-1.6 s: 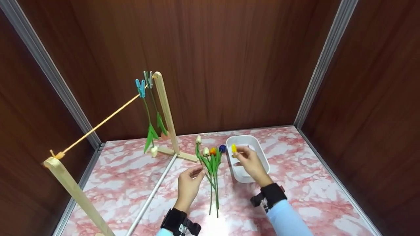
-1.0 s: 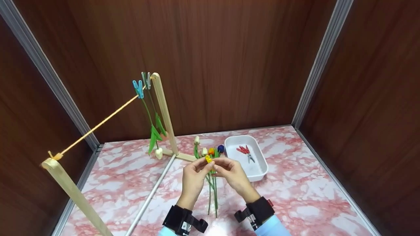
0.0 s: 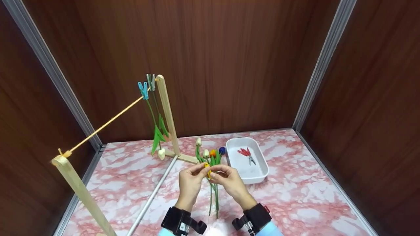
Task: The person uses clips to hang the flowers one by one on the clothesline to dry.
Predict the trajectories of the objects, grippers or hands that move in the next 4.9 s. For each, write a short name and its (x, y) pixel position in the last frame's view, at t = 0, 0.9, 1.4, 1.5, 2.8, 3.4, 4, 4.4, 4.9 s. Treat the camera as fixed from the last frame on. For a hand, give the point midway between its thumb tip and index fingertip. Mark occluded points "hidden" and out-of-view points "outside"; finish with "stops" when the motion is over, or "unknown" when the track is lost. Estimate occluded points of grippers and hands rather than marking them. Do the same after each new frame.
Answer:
yellow clothespin: (208, 170) (193, 168) (193, 172) (194, 172) (193, 174) (197, 175) (192, 163) (197, 135) (190, 100)
white tulip: (199, 157) (199, 157) (199, 157) (199, 157) (196, 167) (197, 178) (192, 166) (193, 150) (196, 131)
white tulip: (213, 184) (213, 184) (213, 184) (213, 184) (213, 184) (208, 183) (208, 190) (196, 198) (196, 198)
left hand: (211, 162) (195, 157) (195, 161) (195, 161) (194, 162) (198, 163) (193, 151) (200, 123) (194, 87)
right hand: (213, 169) (230, 164) (222, 175) (220, 176) (201, 190) (201, 189) (197, 177) (199, 150) (200, 129)

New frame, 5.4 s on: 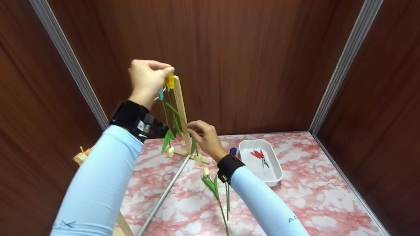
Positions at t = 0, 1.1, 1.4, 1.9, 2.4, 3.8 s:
yellow clothespin: (171, 81) (146, 96) (148, 98) (148, 103) stops
white tulip: (194, 140) (165, 133) (165, 133) (164, 137) stops
left hand: (176, 67) (150, 82) (151, 85) (151, 90) stops
right hand: (191, 127) (164, 128) stops

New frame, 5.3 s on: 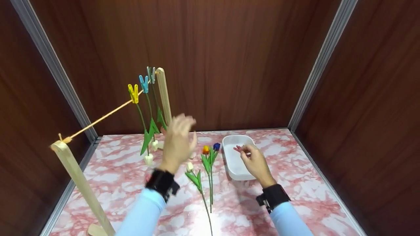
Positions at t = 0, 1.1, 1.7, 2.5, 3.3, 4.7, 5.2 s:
gray clothespin: (246, 155) (246, 155) (245, 153) (241, 154) (224, 146) (204, 148) (204, 147)
left hand: (198, 125) (183, 168) (191, 171) (198, 172) (207, 148) stops
right hand: (244, 149) (242, 163) (246, 162) (243, 155) (224, 148) (209, 155) (209, 153)

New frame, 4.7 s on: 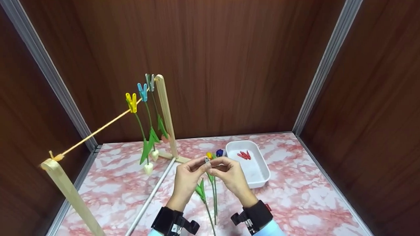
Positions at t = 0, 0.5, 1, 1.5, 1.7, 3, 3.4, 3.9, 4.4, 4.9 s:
white tulip: (205, 201) (205, 201) (205, 201) (204, 198) (204, 198) (201, 180) (198, 164) (182, 153) (151, 145) (138, 146)
gray clothespin: (207, 161) (207, 159) (205, 166) (198, 163) (196, 163) (196, 150) (193, 129) (159, 103) (121, 95) (119, 105)
left hand: (211, 158) (212, 156) (208, 158) (200, 151) (198, 151) (200, 137) (197, 116) (160, 88) (120, 78) (120, 89)
right hand: (212, 165) (212, 163) (210, 166) (208, 203) (206, 207) (200, 177) (197, 159) (180, 146) (150, 144) (136, 142)

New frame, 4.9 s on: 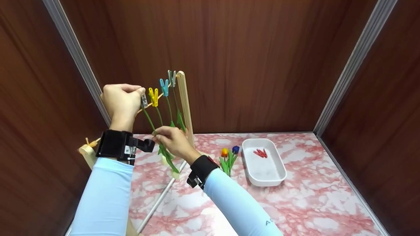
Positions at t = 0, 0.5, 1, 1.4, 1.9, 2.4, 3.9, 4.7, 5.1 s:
gray clothespin: (144, 100) (144, 103) (145, 105) (146, 107) stops
left hand: (146, 85) (146, 89) (147, 92) (147, 95) (148, 95) (148, 97) (203, 135) (212, 171) (212, 174)
right hand: (158, 135) (157, 131) (158, 131) (157, 132) (156, 133) (156, 133) (248, 164) (266, 159) (260, 155)

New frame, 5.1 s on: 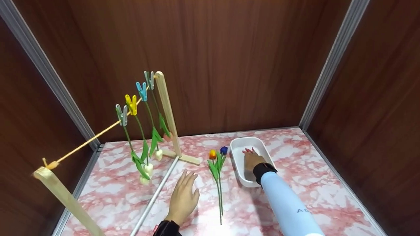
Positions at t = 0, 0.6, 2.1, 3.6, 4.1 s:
red clothespin: (247, 152) (252, 167) (219, 155) (211, 165) (200, 166)
left hand: (201, 180) (201, 186) (224, 150) (215, 155) (203, 150)
right hand: (249, 154) (254, 167) (222, 156) (215, 163) (227, 167)

